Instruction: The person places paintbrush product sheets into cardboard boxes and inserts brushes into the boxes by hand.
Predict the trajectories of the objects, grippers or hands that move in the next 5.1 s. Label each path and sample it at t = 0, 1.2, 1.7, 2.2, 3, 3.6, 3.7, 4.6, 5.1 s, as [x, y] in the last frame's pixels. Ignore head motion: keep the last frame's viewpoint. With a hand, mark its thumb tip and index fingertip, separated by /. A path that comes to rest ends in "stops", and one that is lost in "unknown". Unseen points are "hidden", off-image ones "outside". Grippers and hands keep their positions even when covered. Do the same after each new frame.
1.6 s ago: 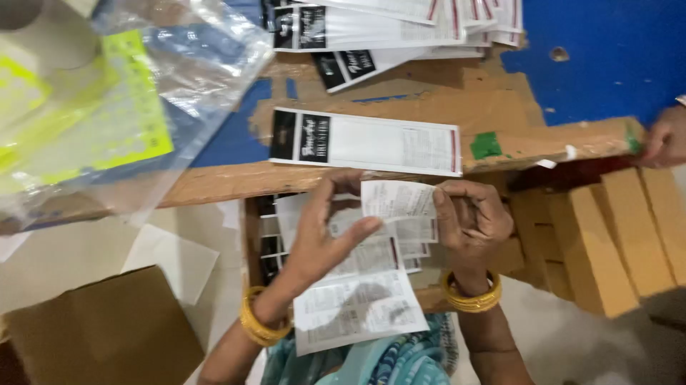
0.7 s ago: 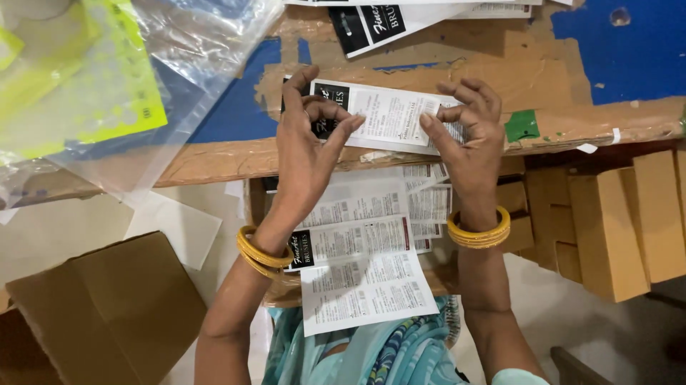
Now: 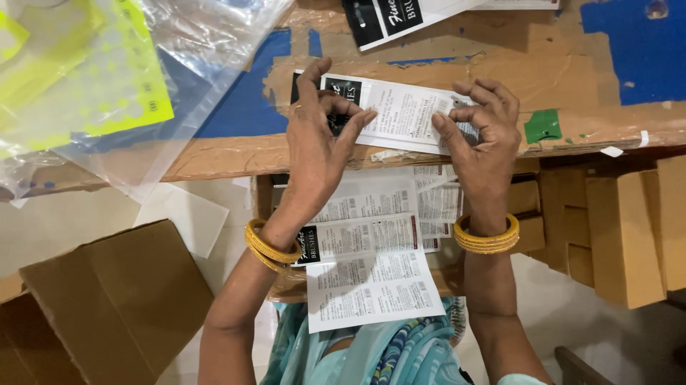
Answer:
black and white brush packet: [388, 111] [400, 104] [368, 240] stops
white printed label: [404, 113] [410, 107] [371, 240] stops
white printed label: hidden hidden hidden hidden hidden hidden hidden [385, 190] [369, 227]
white backing sheet of labels: [364, 196] [364, 196] [354, 175] [357, 184] [353, 192] [351, 193] [350, 192] [348, 194] [354, 194]
left hand: [369, 111]/[324, 59] [325, 135]/[332, 109] [381, 183]/[378, 154] [408, 167]/[400, 139] [397, 175]/[396, 154] [402, 174]/[400, 159] [400, 171]/[393, 159] [394, 163]/[391, 156] [394, 155]/[389, 149]
right hand: [431, 119]/[444, 119] [377, 163]/[426, 87] [403, 209]/[420, 179] [415, 191]/[421, 175] [398, 196]/[408, 184] [400, 193]/[410, 182] [400, 193]/[409, 180] [401, 187]/[407, 179] [376, 260]/[376, 259]

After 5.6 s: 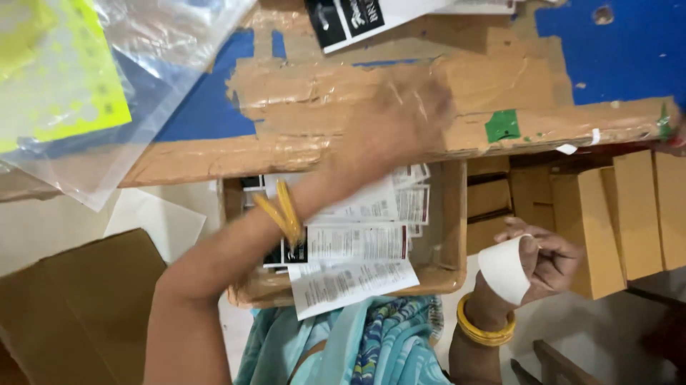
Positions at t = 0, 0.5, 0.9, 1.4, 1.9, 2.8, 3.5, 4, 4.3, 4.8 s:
black and white brush packet: hidden outside [383, 87] [356, 116] [356, 116] [352, 122] [354, 126] [369, 116] [372, 112] [351, 115]
white printed label: [504, 269] [480, 218] [480, 222] [405, 172] [383, 162] [357, 123] [354, 124] [375, 117] [387, 111] [356, 111]
left hand: [411, 128]/[434, 98] outside [378, 94]/[400, 43] [377, 190]/[362, 129] [349, 174]/[317, 121] [320, 136]/[266, 97] [318, 133]/[273, 94] [338, 149]/[324, 97] [342, 145]/[338, 101] [344, 147]/[340, 103]
right hand: [519, 243]/[528, 240] [512, 216]/[521, 221] [513, 217]/[519, 224] [454, 175]/[470, 177] [419, 167]/[438, 157] [384, 121]/[395, 119] [384, 120]/[396, 120] [364, 166]/[402, 93] outside [341, 191]/[370, 96]

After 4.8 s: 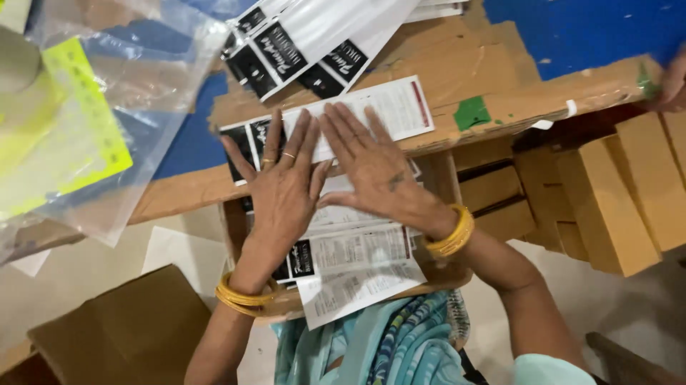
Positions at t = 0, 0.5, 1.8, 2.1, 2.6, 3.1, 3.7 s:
black and white brush packet: [327, 130] [328, 120] [343, 257] stops
white printed label: [330, 126] [329, 120] [345, 257] stops
white backing sheet of labels: [330, 212] [330, 212] [317, 202] [324, 200] [337, 200] [314, 207] [314, 207]
left hand: [320, 160]/[309, 122] [317, 186]/[311, 149] [309, 188]/[303, 170] [308, 180]/[303, 158] [317, 175]/[314, 157] [315, 184]/[314, 171] [312, 183]/[312, 171]
right hand: [323, 202]/[334, 111] [364, 203]/[366, 135] [331, 204]/[335, 185] [321, 202]/[323, 192] [333, 198]/[338, 191] [320, 209]/[328, 196] [327, 203]/[332, 198]

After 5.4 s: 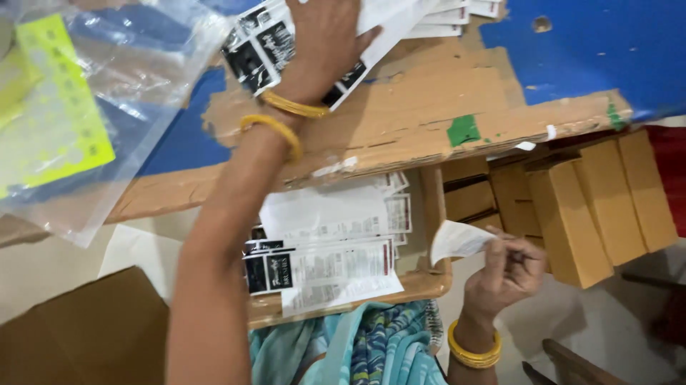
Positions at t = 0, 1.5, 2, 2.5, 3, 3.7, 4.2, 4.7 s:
black and white brush packet: [343, 16] [302, 78] [301, 153] [316, 136] [303, 137] [316, 136] [312, 136] [305, 137]
white printed label: [461, 241] [426, 209] [339, 247] [268, 197] [310, 166] [324, 134] [320, 134] [317, 136]
left hand: [376, 31]/outside [279, 135]/[267, 64] [316, 255]/[324, 197] [256, 191]/[243, 186] [286, 177]/[277, 168] [285, 137]/[247, 102] [285, 137]/[249, 106] [285, 140]/[249, 108]
right hand: [499, 241]/[502, 248] [455, 220]/[463, 221] [385, 227]/[397, 221] [321, 209]/[324, 143] [334, 180]/[349, 162] [351, 136]/[361, 135] [347, 137]/[360, 138] [344, 138]/[358, 140]

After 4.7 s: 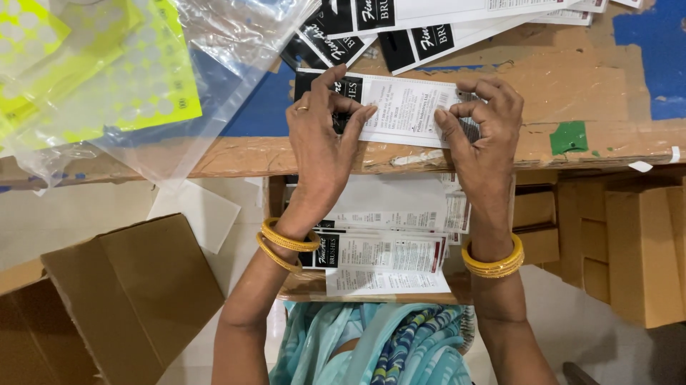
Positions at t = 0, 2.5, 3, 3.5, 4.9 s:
black and white brush packet: [394, 108] [402, 96] [386, 118] [427, 209] [373, 251]
white printed label: [406, 109] [391, 93] [382, 114] [422, 208] [375, 251]
white backing sheet of labels: [384, 203] [384, 203] [384, 203] [384, 203] [408, 188]
right hand: [436, 115]/[449, 120] [368, 141]/[413, 52] [363, 169]/[387, 92] [440, 205]/[413, 174] [360, 181]/[361, 166]

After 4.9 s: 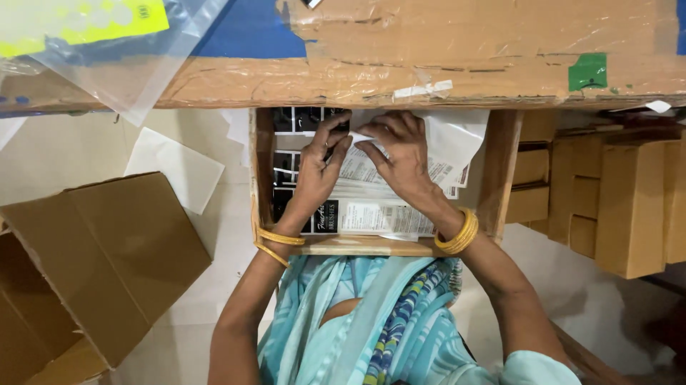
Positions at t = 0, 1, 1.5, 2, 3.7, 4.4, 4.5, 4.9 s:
white backing sheet of labels: [413, 153] [421, 153] [418, 161] [418, 161] [409, 155] [423, 140] [426, 142] [432, 138]
small silver foil strip: hidden hidden [624, 34] [607, 26] hidden hidden hidden hidden
white printed label: hidden hidden [373, 165] [373, 165] [373, 165] [371, 155] [372, 158] [410, 185]
left hand: [349, 141]/[345, 116] [349, 135]/[353, 120] [334, 136]/[335, 120] [347, 146]/[353, 134] [347, 134]/[343, 129] [350, 130]/[348, 105] [350, 126]/[348, 104] [344, 112]/[343, 96]
right hand: [359, 146]/[361, 129] [370, 155]/[374, 146] [602, 124]/[641, 115] [596, 48]/[620, 32] unknown

